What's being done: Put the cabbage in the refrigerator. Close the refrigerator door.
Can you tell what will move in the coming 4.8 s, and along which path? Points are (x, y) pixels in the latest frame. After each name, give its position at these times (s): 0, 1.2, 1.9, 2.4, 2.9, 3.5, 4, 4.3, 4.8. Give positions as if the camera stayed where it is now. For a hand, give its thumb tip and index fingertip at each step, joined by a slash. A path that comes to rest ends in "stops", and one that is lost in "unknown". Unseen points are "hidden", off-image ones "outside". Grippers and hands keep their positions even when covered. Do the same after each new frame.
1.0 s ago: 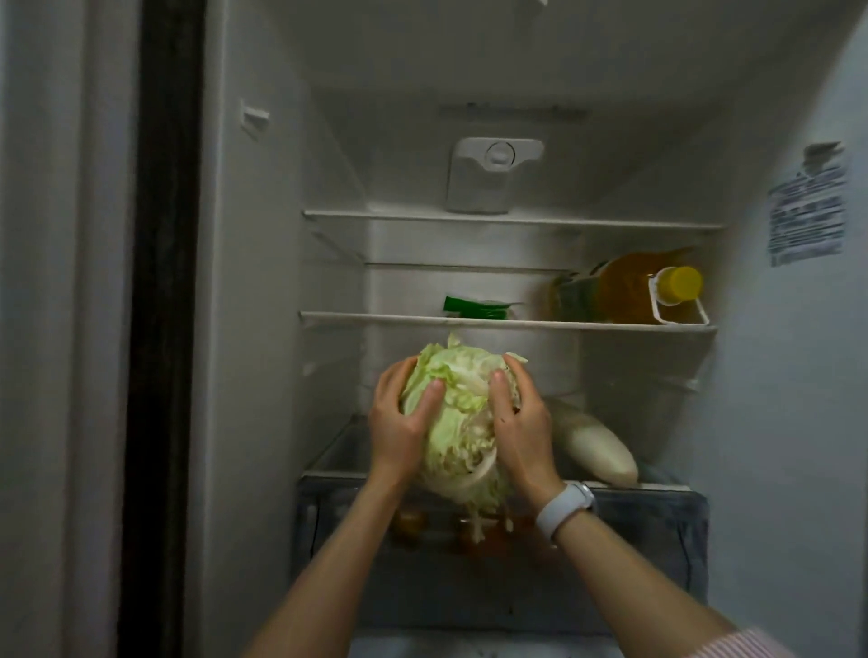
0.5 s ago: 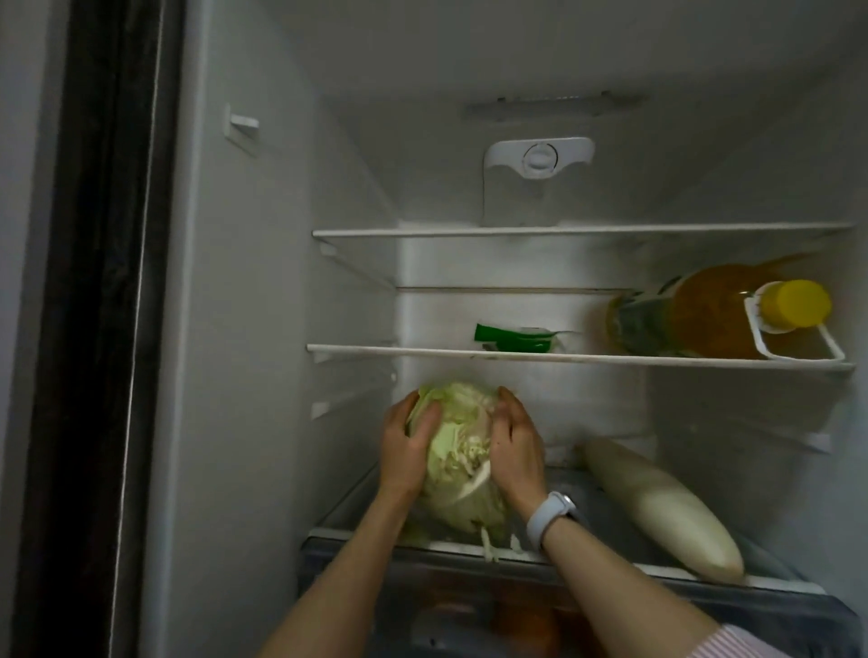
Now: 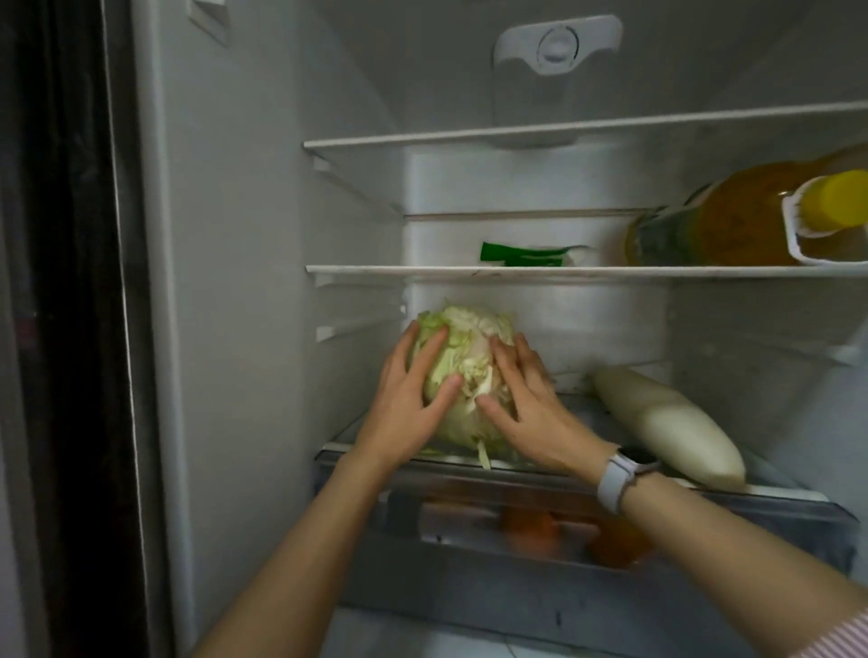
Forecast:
left hand: (462, 373)/(448, 323) (465, 390)/(456, 335) unknown
right hand: (475, 402)/(493, 334) (518, 419)/(520, 371) unknown

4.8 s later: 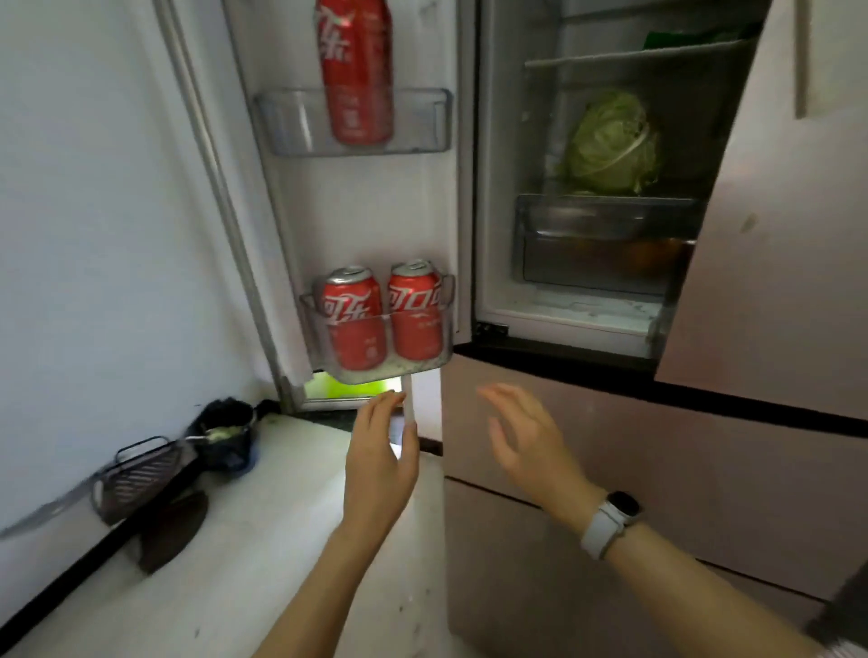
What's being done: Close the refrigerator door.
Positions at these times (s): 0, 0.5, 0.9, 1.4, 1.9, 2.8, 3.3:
pink refrigerator door with torn papers: (353, 142) (353, 142) (395, 135) (520, 133) (534, 85) (528, 99) (530, 106)
left hand: (416, 423)/(411, 393) (276, 365)/(248, 316) (402, 344)/(370, 278) (558, 308)/(539, 228) (665, 299)/(652, 213) (630, 314)/(663, 216) (622, 321)/(649, 228)
right hand: (499, 420)/(484, 389) (361, 367)/(363, 325) (496, 360)/(495, 319) (613, 340)/(641, 275) (682, 291)/(681, 255) (645, 329)/(748, 256) (641, 333)/(744, 259)

